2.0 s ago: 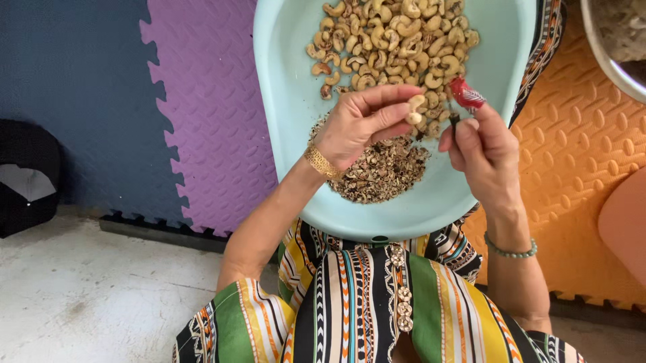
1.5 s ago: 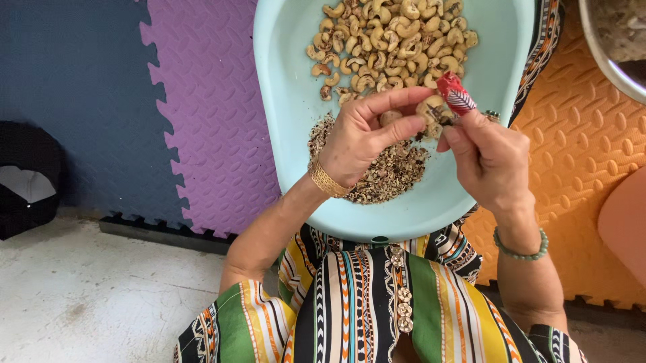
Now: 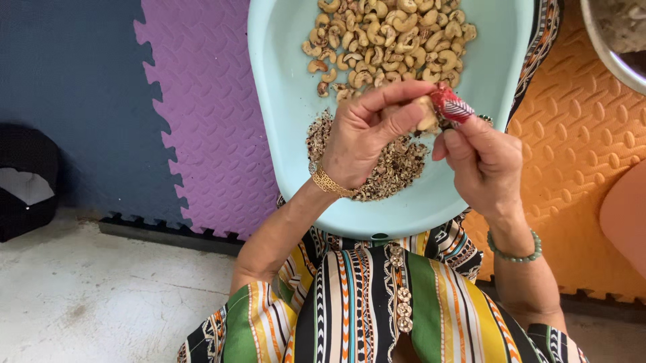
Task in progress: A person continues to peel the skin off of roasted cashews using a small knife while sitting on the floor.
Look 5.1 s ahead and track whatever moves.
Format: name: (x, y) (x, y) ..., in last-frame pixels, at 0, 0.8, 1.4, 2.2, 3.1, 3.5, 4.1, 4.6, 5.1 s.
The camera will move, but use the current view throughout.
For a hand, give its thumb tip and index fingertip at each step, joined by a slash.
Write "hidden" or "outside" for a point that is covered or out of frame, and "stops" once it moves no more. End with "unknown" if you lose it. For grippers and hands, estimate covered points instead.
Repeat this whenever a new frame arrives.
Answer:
small black-handled knife: (450, 125) (447, 125) (459, 137) (449, 126) (449, 120) (452, 124) (483, 145) (465, 142) (449, 120)
handful of cashews: (424, 113) (425, 102) (423, 93) (428, 101) (429, 114) (425, 109) (425, 113) (420, 99) (424, 94)
left hand: (420, 112)/(427, 89) (418, 121)/(422, 85) (420, 114)/(423, 74) (423, 121)/(433, 83) (421, 125)/(437, 93) (420, 120)/(434, 91) (425, 125)/(435, 99) (421, 110)/(424, 83) (420, 102)/(428, 77)
right hand: (451, 133)/(442, 110) (447, 137)/(439, 115) (457, 133)/(445, 101) (452, 134)/(443, 115) (459, 128)/(450, 107) (460, 132)/(447, 114) (478, 145)/(442, 115) (473, 124)/(465, 123) (450, 129)/(441, 111)

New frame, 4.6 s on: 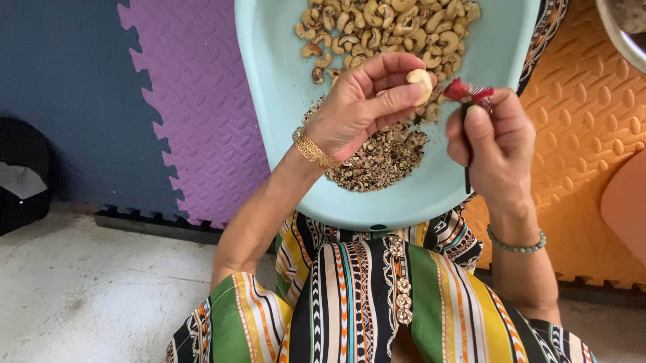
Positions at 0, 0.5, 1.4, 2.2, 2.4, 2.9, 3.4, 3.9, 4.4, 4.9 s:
small black-handled knife: (465, 131) (450, 108) (452, 102) (485, 114) (467, 110) (437, 106) (493, 84) (485, 87) (474, 94) (444, 93)
handful of cashews: (419, 86) (423, 81) (426, 83) (417, 92) (411, 93) (412, 88) (345, 72) hidden hidden hidden
handful of cashews: hidden hidden hidden hidden hidden hidden hidden (391, 32) (417, 48) (421, 72)
left hand: (420, 98)/(423, 69) (419, 89)/(427, 63) (421, 92)/(432, 65) (414, 84)/(446, 59) (413, 85)/(446, 56) (423, 109)/(442, 53) (352, 39)/(363, 52) (397, 50)/(390, 50) (407, 62)/(425, 36) (425, 98)/(433, 53)
right hand: (474, 112)/(466, 111) (450, 118)/(441, 98) (455, 108)/(450, 83) (491, 118)/(485, 81) (475, 118)/(469, 84) (441, 117)/(432, 105) (503, 79)/(488, 69) (493, 86)/(478, 64) (483, 84)/(482, 71) (449, 105)/(439, 77)

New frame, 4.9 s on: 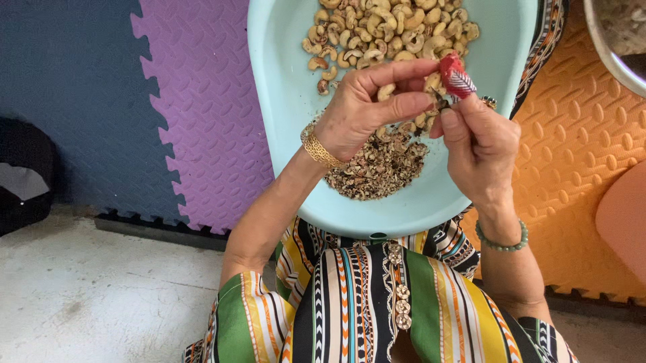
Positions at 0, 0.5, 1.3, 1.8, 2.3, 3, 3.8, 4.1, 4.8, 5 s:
small black-handled knife: (445, 106) (451, 105) (450, 96) (474, 103) (444, 120) (438, 119) (442, 114) (444, 111) (457, 103) (464, 100)
handful of cashews: (424, 86) (432, 87) (429, 85) (429, 86) (422, 93) (420, 96) (421, 94) (422, 97) (402, 95) (402, 93)
left hand: (427, 110)/(435, 68) (435, 107)/(444, 67) (434, 106)/(432, 66) (420, 100)/(432, 80) (416, 90)/(426, 72) (418, 96)/(426, 78) (419, 97)/(428, 74) (419, 100)/(430, 74) (411, 88)/(432, 69) (412, 84)/(425, 75)
right hand: (450, 117)/(440, 90) (456, 115)/(449, 92) (454, 102)/(447, 80) (485, 105)/(473, 87) (448, 129)/(442, 100) (449, 122)/(438, 128) (451, 118)/(443, 97) (449, 121)/(443, 91) (466, 101)/(449, 84) (472, 98)/(471, 61)

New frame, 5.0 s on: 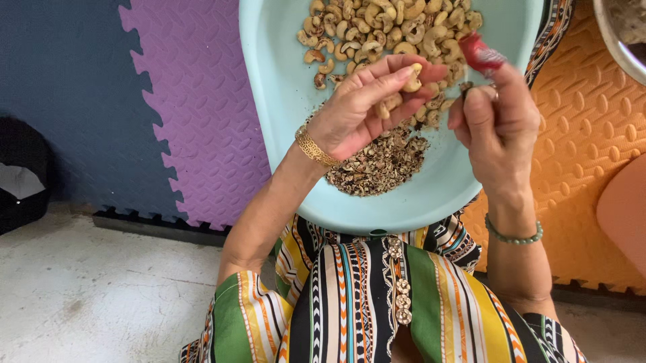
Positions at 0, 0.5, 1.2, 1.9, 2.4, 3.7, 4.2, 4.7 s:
small black-handled knife: (466, 95) (440, 101) (437, 111) (436, 112) (447, 102) (437, 113) (450, 118) (445, 115)
handful of cashews: (403, 89) (416, 89) (418, 93) (419, 95) (421, 93) (424, 84) (423, 92) (427, 94)
left hand: (412, 79)/(427, 69) (423, 107)/(431, 61) (425, 116)/(430, 70) (424, 117)/(432, 78) (423, 112)/(435, 74) (414, 96)/(425, 73) stops
right hand: (475, 94)/(475, 55) (445, 107)/(438, 76) (443, 119)/(436, 95) (443, 120)/(440, 86) (451, 101)/(445, 84) (443, 118)/(436, 93) (457, 123)/(460, 81) (445, 123)/(440, 127)

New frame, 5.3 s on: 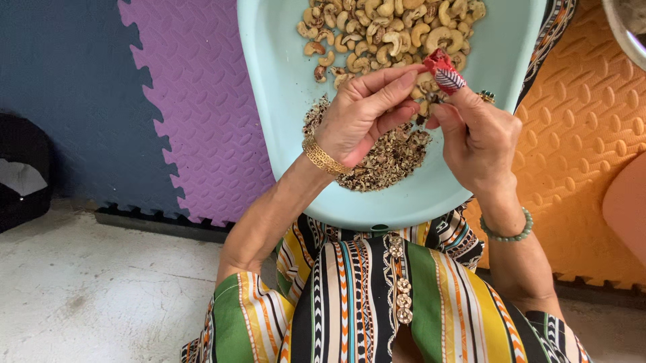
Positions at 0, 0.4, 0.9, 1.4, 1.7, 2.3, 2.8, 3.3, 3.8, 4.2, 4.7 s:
small black-handled knife: (437, 102) (469, 111) (447, 107) (441, 101) (443, 101) (486, 92) (472, 96) (449, 99) (454, 99) (477, 109) (457, 123)
handful of cashews: (424, 83) (428, 84) (429, 83) (426, 81) (425, 84) (398, 93) (405, 75) (410, 85) (420, 91) (417, 70) (402, 91)
left hand: (409, 87)/(423, 71) (416, 89)/(434, 70) (417, 85)/(434, 67) (415, 86)/(428, 68) (418, 88)/(427, 69) (391, 52)/(436, 50) (406, 82)/(422, 54) (423, 100)/(424, 73) (424, 104)/(431, 79) (404, 67)/(428, 55) (385, 46)/(444, 40)
right hand: (446, 106)/(437, 89) (479, 97)/(474, 65) (450, 111)/(443, 124) (450, 107)/(439, 98) (466, 103)/(443, 88) (495, 90)/(487, 60) (482, 93)/(468, 67) (450, 105)/(443, 69) (461, 103)/(446, 77) (488, 89)/(472, 60) (406, 116)/(434, 96)

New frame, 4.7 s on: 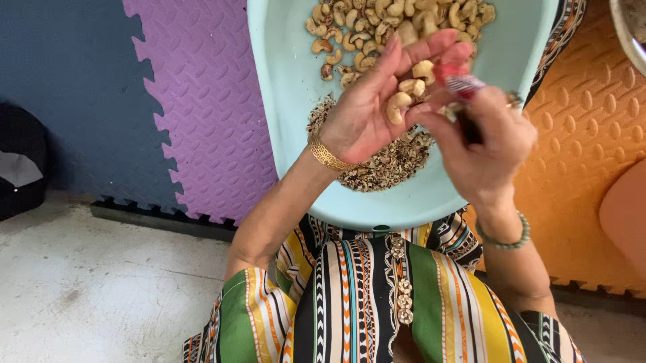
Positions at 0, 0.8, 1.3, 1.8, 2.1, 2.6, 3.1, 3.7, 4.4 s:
small black-handled knife: (466, 125) (499, 114) (497, 110) (530, 106) (500, 130) (460, 139) (464, 134) (516, 128) (519, 100)
handful of cashews: (412, 91) (424, 94) (421, 97) (369, 82) hidden hidden hidden hidden hidden
left hand: (397, 45)/(456, 41) (397, 39)/(467, 36) (416, 61)/(439, 61) (378, 38)/(387, 76) (411, 77)/(422, 56) (406, 137)/(388, 124) outside/(533, 3) outside (461, 40)/(465, 16)
right hand: (416, 117)/(444, 97) (448, 104)/(491, 80) (453, 93)/(491, 75) (521, 80)/(534, 56) (509, 84)/(499, 71) (456, 128)/(449, 117) (461, 134)/(455, 120) (535, 93)/(527, 81) (530, 84)/(530, 50)

